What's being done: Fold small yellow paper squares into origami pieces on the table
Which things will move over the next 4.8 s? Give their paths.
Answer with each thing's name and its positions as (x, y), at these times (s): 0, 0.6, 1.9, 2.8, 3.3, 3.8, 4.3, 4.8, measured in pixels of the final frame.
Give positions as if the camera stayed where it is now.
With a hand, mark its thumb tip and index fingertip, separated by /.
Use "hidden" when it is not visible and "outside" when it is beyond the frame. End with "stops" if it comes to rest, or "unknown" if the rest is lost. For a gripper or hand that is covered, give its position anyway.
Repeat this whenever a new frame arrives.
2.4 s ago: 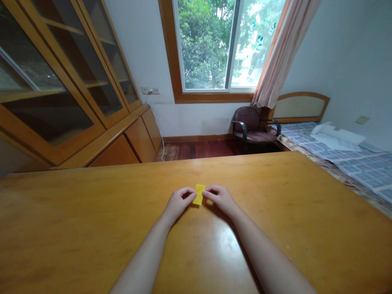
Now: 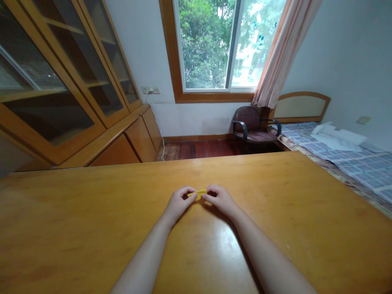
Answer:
right hand: (203, 196)/(204, 198) (203, 197)/(202, 198) (203, 194)/(203, 197) (206, 191)/(206, 194) (204, 196)/(203, 198) (211, 187)/(210, 190) (205, 193)/(204, 196) (207, 190)/(207, 194)

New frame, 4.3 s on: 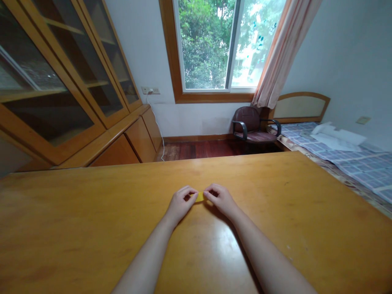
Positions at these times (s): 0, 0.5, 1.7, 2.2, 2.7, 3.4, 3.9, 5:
small yellow paper square: (200, 197) (200, 195) (199, 196) (198, 192) (200, 192) stops
left hand: (197, 194)/(198, 197) (193, 192)/(194, 197) (196, 194)/(197, 198) (194, 191)/(194, 196) (192, 190)/(193, 195) (192, 190)/(192, 195) (199, 195)/(199, 186) (200, 194)/(200, 187)

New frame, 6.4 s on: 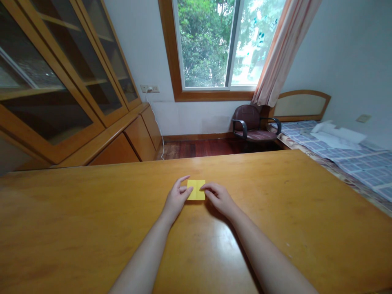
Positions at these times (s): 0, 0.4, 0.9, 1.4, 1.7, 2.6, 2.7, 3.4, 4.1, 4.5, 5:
left hand: (193, 188)/(189, 178) (192, 188)/(195, 184) (193, 196)/(196, 190) (197, 193)/(197, 193) (196, 193)/(193, 183) (198, 193)/(200, 193) (198, 193)/(200, 193) (199, 193)/(200, 196) (193, 188)/(194, 193) (192, 187)/(192, 192) (198, 194)/(197, 182)
right hand: (207, 192)/(201, 191) (209, 193)/(199, 191) (210, 193)/(201, 189) (205, 191)/(205, 194) (205, 190)/(207, 184) (206, 188)/(204, 190) (204, 191)/(202, 190) (202, 193)/(201, 194) (207, 186)/(206, 186) (207, 186)/(207, 191) (208, 185)/(208, 189)

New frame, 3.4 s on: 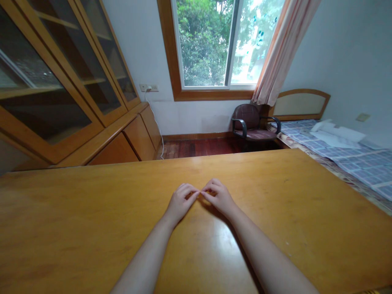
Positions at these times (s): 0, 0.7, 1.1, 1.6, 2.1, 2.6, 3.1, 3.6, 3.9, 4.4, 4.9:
small yellow paper square: (200, 194) (199, 190) (198, 190) (200, 188) (199, 189) (200, 187) (199, 188) (200, 185) stops
left hand: (199, 193)/(200, 195) (193, 188)/(194, 192) (192, 187)/(192, 191) (198, 193)/(197, 181) (200, 194)/(199, 184) (195, 188)/(197, 184) (191, 186)/(191, 178) (191, 189)/(198, 188) (191, 192)/(198, 187) (194, 190)/(196, 187) (194, 190)/(195, 191)
right hand: (202, 192)/(201, 194) (207, 185)/(206, 185) (207, 186)/(207, 190) (208, 185)/(208, 189) (208, 184)/(208, 190) (203, 189)/(205, 192) (206, 188)/(205, 181) (208, 186)/(207, 185) (206, 187)/(205, 186) (206, 190)/(204, 187) (205, 189)/(205, 190)

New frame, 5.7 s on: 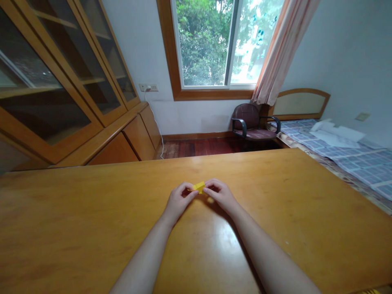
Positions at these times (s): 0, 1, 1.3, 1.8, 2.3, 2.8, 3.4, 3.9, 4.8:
left hand: (197, 192)/(194, 192) (196, 192)/(199, 186) (197, 193)/(200, 186) (198, 194)/(202, 187) (197, 194)/(202, 188) (198, 195)/(202, 189) (197, 195)/(201, 189) (197, 195)/(202, 189) (195, 191)/(196, 185)
right hand: (204, 190)/(205, 191) (204, 191)/(205, 186) (204, 190)/(205, 186) (204, 190)/(205, 185) (204, 189)/(206, 185) (204, 189)/(206, 185) (204, 189)/(207, 185) stops

